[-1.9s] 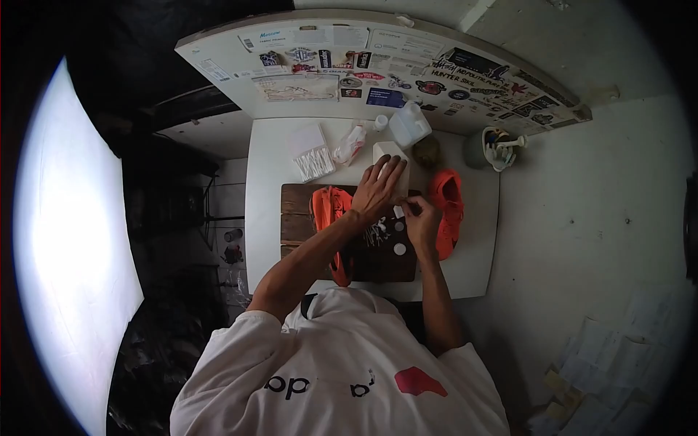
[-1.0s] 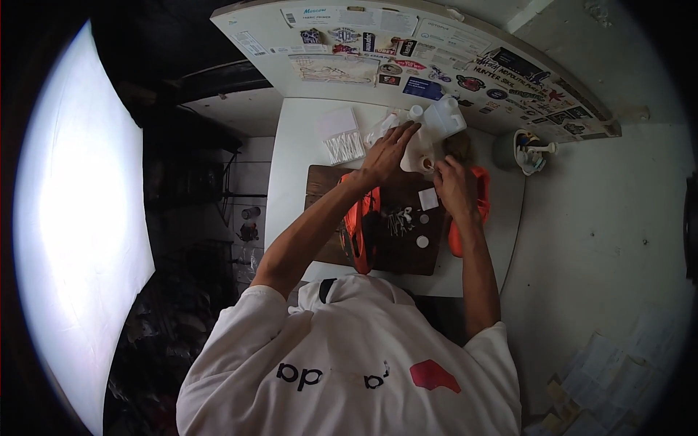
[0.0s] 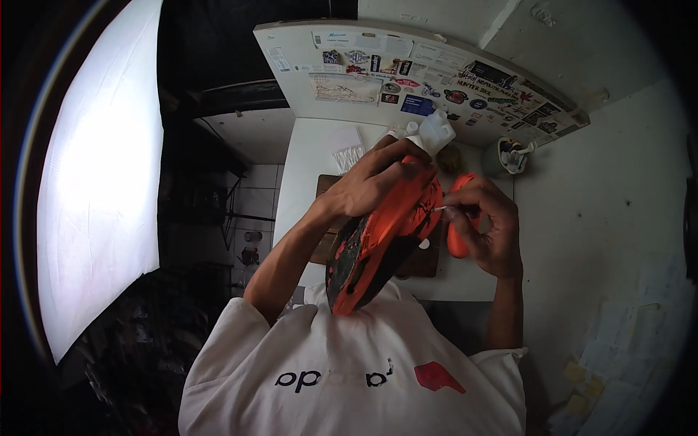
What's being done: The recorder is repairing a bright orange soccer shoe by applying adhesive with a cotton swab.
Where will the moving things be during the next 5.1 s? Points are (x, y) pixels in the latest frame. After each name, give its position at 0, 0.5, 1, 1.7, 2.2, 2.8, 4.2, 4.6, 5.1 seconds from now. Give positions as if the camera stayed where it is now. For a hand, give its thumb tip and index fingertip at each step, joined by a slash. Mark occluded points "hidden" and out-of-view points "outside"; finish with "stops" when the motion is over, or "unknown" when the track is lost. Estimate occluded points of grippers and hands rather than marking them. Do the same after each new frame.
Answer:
orange soccer shoe with black sole: (384, 234) (370, 299) (367, 302) (367, 304) (366, 305) (364, 306) (358, 325) (355, 330) (353, 330)
white cotton swab: (443, 208) (425, 256) (416, 264) (420, 268) (417, 271) (408, 280) (425, 299) (414, 306) (410, 308)
left hand: (408, 165)/(421, 155) (421, 219)/(438, 213) (423, 225)/(439, 213) (426, 237)/(441, 215) (425, 239)/(438, 218) (422, 241)/(434, 222) (421, 284)/(437, 272) (422, 290)/(439, 277) unknown
right hand: (452, 207)/(451, 202) (428, 256)/(431, 252) (424, 265)/(424, 262) (432, 268)/(432, 265) (425, 271)/(427, 269) (417, 280)/(417, 278) (426, 301)/(424, 297) (419, 305)/(422, 301) (415, 310)/(417, 303)

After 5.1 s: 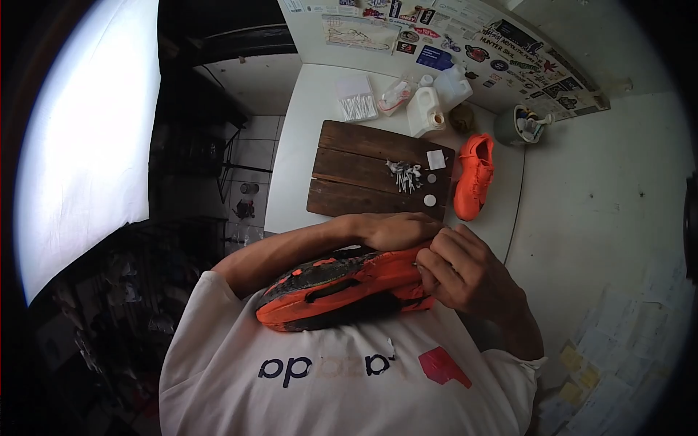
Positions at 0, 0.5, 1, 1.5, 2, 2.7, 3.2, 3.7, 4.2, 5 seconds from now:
orange soccer shoe with black sole: (352, 287) (350, 287) (349, 287) (348, 287) (360, 271) (413, 209) (406, 209) (403, 210) stops
white cotton swab: (418, 264) (412, 263) (406, 264) (413, 264) (438, 240) (460, 181) (442, 184) (433, 182) (425, 180) (431, 173)
right hand: (423, 267)/(427, 257) (417, 274)/(421, 260) (412, 270)/(416, 262) (417, 272)/(420, 263) (444, 241)/(447, 236) (463, 184)/(473, 177) (447, 186)/(453, 183) (438, 186)/(444, 182) (431, 178)/(439, 176) (429, 184)/(435, 182)

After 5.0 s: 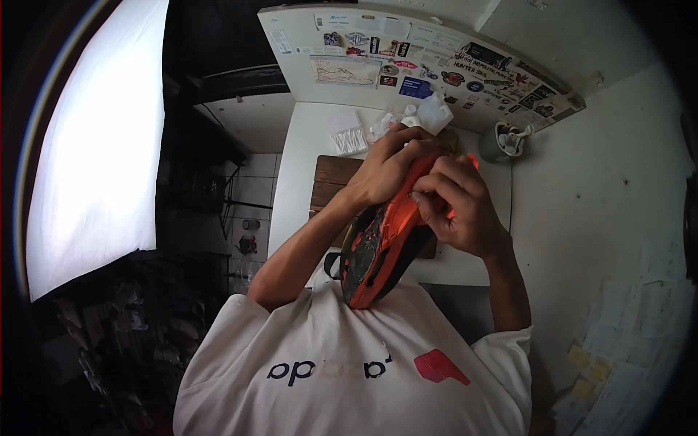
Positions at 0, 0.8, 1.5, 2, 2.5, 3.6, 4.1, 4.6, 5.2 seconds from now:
orange soccer shoe with black sole: (390, 229) (386, 234) (384, 237) (383, 236) (382, 237) (382, 237) (382, 237) (381, 237) (368, 228)
white cotton swab: (413, 194) (399, 217) (398, 230) (398, 225) (396, 230) (396, 225) (396, 226) (395, 230) (385, 235)
left hand: (420, 146)/(434, 149) (425, 150)/(439, 154) (426, 164)/(435, 155) (425, 174)/(434, 151) (427, 176)/(436, 153) (419, 161)/(430, 155) (428, 164)/(433, 155) (423, 162)/(428, 158) (394, 146)/(392, 140)
right hand: (413, 204)/(417, 201) (401, 221)/(406, 216) (403, 233)/(403, 227) (401, 228)/(402, 223) (401, 232)/(400, 227) (398, 229)/(400, 223) (398, 230)/(399, 225) (398, 234)/(400, 229) (387, 239)/(390, 234)

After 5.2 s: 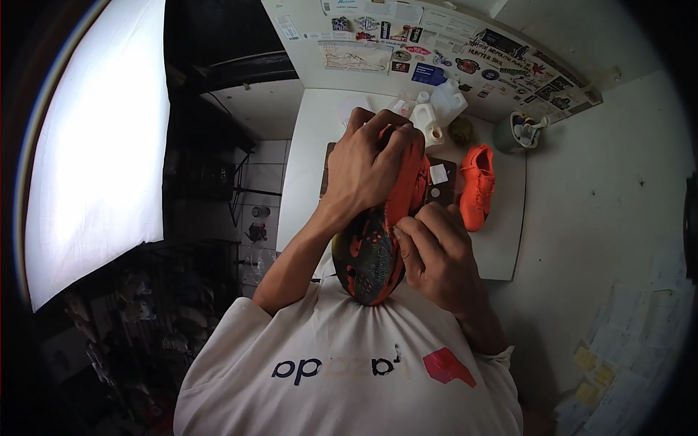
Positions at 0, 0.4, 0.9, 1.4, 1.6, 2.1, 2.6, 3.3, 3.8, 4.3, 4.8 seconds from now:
orange soccer shoe with black sole: (378, 220) (379, 219) (381, 219) (392, 206) (397, 199) (371, 162) (364, 187) (375, 202) (379, 200) (381, 199) (375, 200)
white cotton swab: (396, 229) (398, 231) (399, 233) (417, 202) (459, 190) (426, 183) (417, 191) (410, 187) (408, 207) stops
left hand: (407, 135)/(405, 128) (408, 132)/(402, 125) (408, 134)/(405, 128) (401, 122)/(417, 121) (393, 114)/(416, 113) (331, 140)/(319, 128) (321, 187)/(312, 182) (366, 243)/(348, 220) (375, 212)/(378, 197) (380, 211)/(387, 201) (353, 170)/(349, 176)
right hand: (398, 232)/(402, 228) (405, 242)/(405, 229) (405, 245)/(404, 234) (420, 207)/(424, 201) (461, 193)/(459, 191) (432, 186)/(419, 190) (417, 196)/(413, 191) (411, 186)/(407, 177) (405, 209)/(404, 202) (401, 212)/(404, 205) (407, 210)/(406, 206)

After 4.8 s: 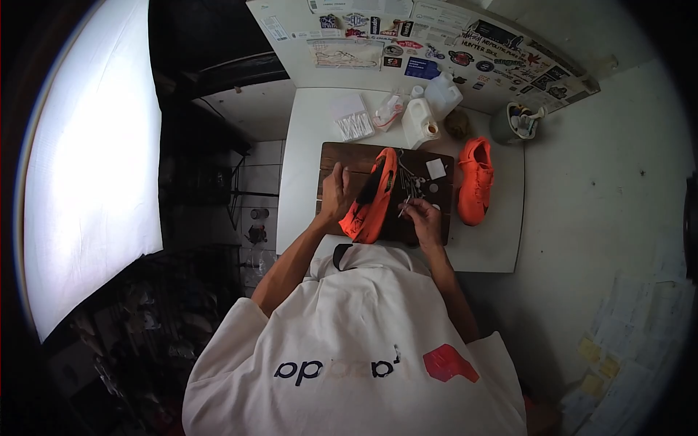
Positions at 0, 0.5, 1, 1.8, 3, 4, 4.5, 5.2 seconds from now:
orange soccer shoe with black sole: (372, 197) (372, 197) (376, 198) (359, 183) (350, 188) stops
white cotton swab: (405, 207) (407, 207) (406, 206) (417, 200) (408, 199) (415, 187) (447, 156) (440, 154)
left hand: (348, 169)/(344, 175) (346, 183)/(338, 188) (364, 198)/(355, 202) (357, 199)/(355, 187) (332, 193)/(317, 184) (414, 182)/(414, 183) (428, 147)/(423, 103) (432, 159)/(430, 116)
right hand: (405, 206)/(404, 202) (410, 205)/(412, 198) (420, 206)/(417, 205) (419, 204)/(421, 201) (408, 202)/(406, 198) (417, 194)/(417, 189) (449, 163)/(450, 161) (444, 160)/(444, 155)

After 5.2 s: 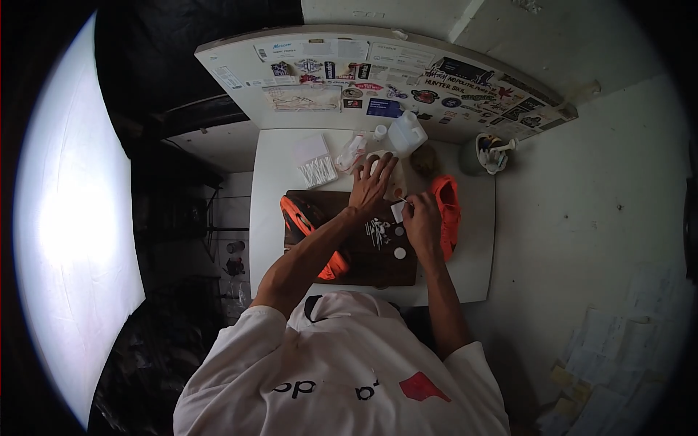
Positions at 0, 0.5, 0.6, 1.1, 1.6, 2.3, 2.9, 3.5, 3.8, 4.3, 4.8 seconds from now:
orange soccer shoe with black sole: (312, 233) (312, 233) (312, 233) (312, 233) (312, 233) (305, 243) (319, 314) stops
white cotton swab: (404, 198) (403, 209) (403, 208) (402, 185) (400, 179) (408, 220) (393, 288) (388, 299) (374, 305) (382, 302) (384, 299)
left hand: (397, 202)/(393, 158) (396, 211)/(403, 178) (395, 211)/(405, 179) (398, 196)/(390, 148) (377, 203)/(353, 159) (329, 255)/(304, 205) (345, 285)/(341, 281) stops
right hand: (407, 204)/(408, 199) (403, 212)/(404, 208) (403, 212)/(404, 208) (407, 196)/(408, 182) (404, 182)/(407, 180) (411, 223)/(408, 217) (392, 290)/(392, 285) (385, 301)/(385, 295) (375, 306)/(375, 301) stops

